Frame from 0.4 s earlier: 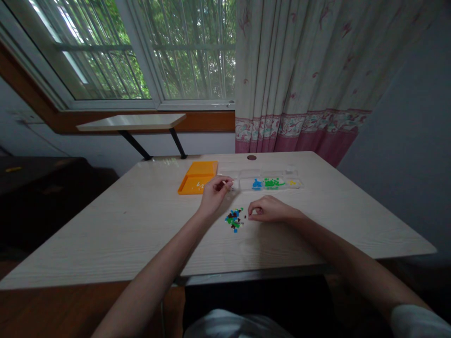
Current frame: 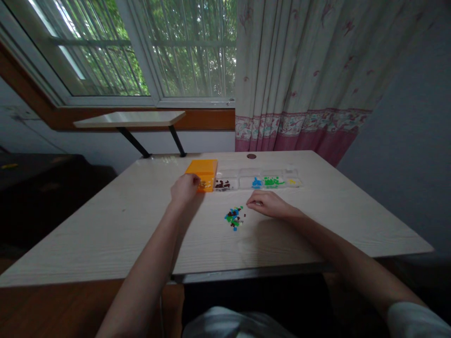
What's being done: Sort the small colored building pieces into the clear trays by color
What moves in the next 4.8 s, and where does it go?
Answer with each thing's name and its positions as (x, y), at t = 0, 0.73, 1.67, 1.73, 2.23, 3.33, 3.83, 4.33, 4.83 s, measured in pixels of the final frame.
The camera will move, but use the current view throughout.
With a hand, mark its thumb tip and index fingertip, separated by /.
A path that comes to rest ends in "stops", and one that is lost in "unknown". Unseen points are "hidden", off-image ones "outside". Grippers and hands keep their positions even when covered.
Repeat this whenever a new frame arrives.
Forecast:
small dark brown piece: (247, 205) (249, 191) (234, 181) (233, 180) (221, 176) hidden hidden hidden hidden
small dark brown piece: (245, 215) (245, 215) (245, 215) (245, 215) (246, 215) (246, 195) (239, 185) (231, 179) (230, 184)
left hand: (199, 181)/(199, 182) (245, 195)/(244, 192) (232, 184)/(232, 183) (231, 183)/(231, 183) (220, 178)/(219, 178) (243, 196)/(244, 197) (237, 186)/(238, 186) (230, 182)/(230, 182) (229, 184)/(230, 182)
right hand: (250, 206)/(248, 207) (250, 189)/(250, 192) (248, 214)/(244, 214) (249, 215)/(244, 216) (250, 216)/(245, 216) (247, 196)/(247, 199) (244, 210)/(242, 207) (246, 208)/(243, 208) (246, 203)/(245, 204)

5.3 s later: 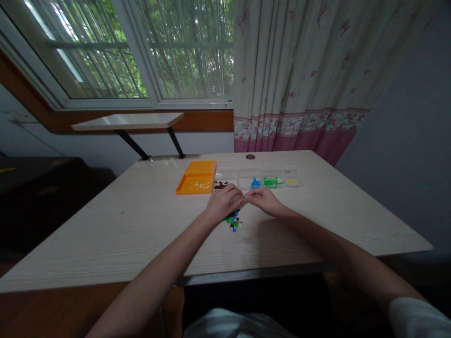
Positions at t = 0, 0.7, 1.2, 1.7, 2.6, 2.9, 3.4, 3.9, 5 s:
small green piece: (245, 196) (244, 197) (254, 187) (260, 182) hidden hidden hidden hidden hidden
small green piece: hidden hidden hidden hidden hidden (237, 208) (244, 201) (244, 201) (268, 178)
left hand: (243, 200)/(242, 196) (243, 200)/(243, 197) (235, 204)/(236, 206) (234, 208)/(235, 210) (233, 208)/(236, 211) (233, 208)/(236, 211) (240, 201)/(241, 201) (244, 202)/(243, 202) (240, 213)/(241, 212)
right hand: (245, 197)/(244, 200) (248, 200)/(246, 199) (257, 191)/(254, 190) (264, 185)/(260, 184) (256, 193)/(254, 193) (254, 195)/(252, 196) (248, 203)/(246, 202) (246, 204)/(245, 202) (272, 179)/(270, 178)

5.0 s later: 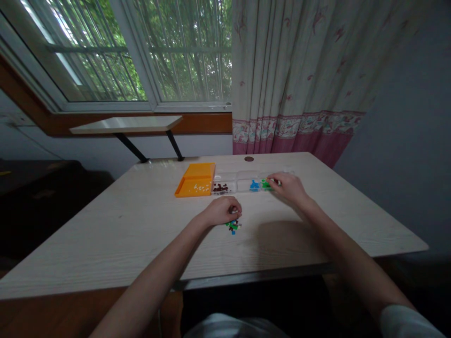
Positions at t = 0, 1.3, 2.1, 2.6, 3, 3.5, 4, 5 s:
small dark brown piece: hidden (243, 200) (245, 199) (243, 197) (232, 187) (216, 179) hidden hidden
small dark brown piece: (240, 225) (240, 225) (240, 225) (240, 225) (240, 225) (239, 221) (244, 198) (232, 186)
left hand: (239, 215)/(239, 215) (243, 202)/(242, 201) (244, 202)/(243, 199) (241, 199)/(240, 197) (231, 189)/(231, 188) (218, 184)/(218, 181) (237, 201)/(240, 198) (230, 189)/(231, 188)
right hand: (270, 182)/(268, 180) (247, 203)/(245, 202) (249, 201)/(247, 200) (248, 200)/(246, 198) (245, 224)/(239, 223) (244, 221)/(239, 221) (244, 199)/(244, 200) (238, 220)/(235, 215)

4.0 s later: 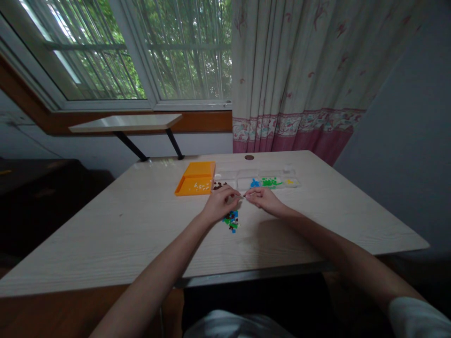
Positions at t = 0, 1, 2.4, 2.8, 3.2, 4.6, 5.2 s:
small dark brown piece: (245, 196) (233, 185) hidden hidden hidden hidden hidden
small blue piece: (236, 213) (236, 213) (242, 198) (242, 195) (247, 191) hidden hidden
left hand: (238, 199)/(240, 196) (231, 187)/(232, 187) (241, 202)/(240, 200) (239, 197)/(240, 195) (241, 202)/(239, 202) (238, 204)/(239, 203) (242, 206)/(240, 204)
right hand: (245, 197)/(244, 198) (238, 219)/(236, 214) (243, 197)/(243, 199) (244, 198)/(243, 194) (250, 194)/(249, 191) (247, 202)/(245, 201) (248, 202)/(245, 201)

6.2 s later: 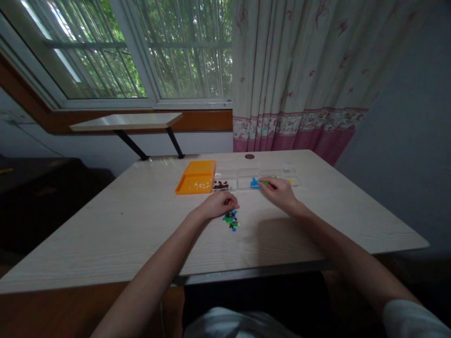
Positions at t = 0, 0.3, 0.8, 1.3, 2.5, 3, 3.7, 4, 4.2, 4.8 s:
small green piece: (259, 182) (269, 175) hidden hidden hidden hidden hidden hidden hidden hidden
small green piece: hidden hidden (233, 207) (241, 200) (254, 186) (269, 176) hidden hidden hidden hidden
small white piece: hidden hidden hidden hidden hidden hidden (237, 195) (244, 195) (244, 195) (229, 187)
left hand: (238, 207)/(236, 209) (237, 205)/(235, 207) (232, 207)/(234, 208) (239, 200)/(239, 202) (236, 206)/(235, 209) (232, 203)/(232, 206) (233, 195)/(235, 196) (243, 199)/(244, 199) (245, 199)/(244, 199) (228, 190)/(228, 189)
right hand: (261, 184)/(259, 182) (270, 177)/(269, 175) (269, 179)/(267, 179) (245, 202)/(243, 199) (254, 188)/(253, 187) (270, 178)/(269, 177) (259, 188)/(259, 187) (246, 198)/(244, 197) (247, 198)/(244, 197) (244, 207)/(239, 204)

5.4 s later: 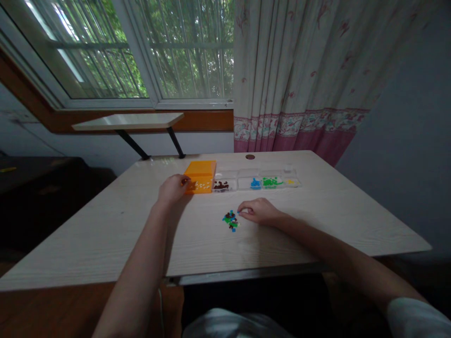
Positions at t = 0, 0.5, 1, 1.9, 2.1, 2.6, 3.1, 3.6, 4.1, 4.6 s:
small blue piece: (237, 212) (240, 200) (241, 199) (240, 198) (245, 192) (249, 190) (257, 181) hidden hidden hidden
left hand: (190, 181)/(189, 181) (234, 199)/(234, 196) (238, 202)/(240, 200) (235, 199)/(237, 196) (230, 201)/(232, 202) (231, 209)/(231, 211) (228, 204)/(229, 207) (227, 205)/(229, 207) (238, 201)/(237, 203) (236, 203)/(235, 205)
right hand: (241, 214)/(239, 212) (241, 201)/(242, 203) (241, 199)/(241, 202) (244, 200)/(243, 197) (248, 195)/(247, 192) (252, 192)/(250, 189) (259, 182)/(258, 180) (254, 191)/(250, 190) (243, 203)/(241, 200) (245, 200)/(244, 199)

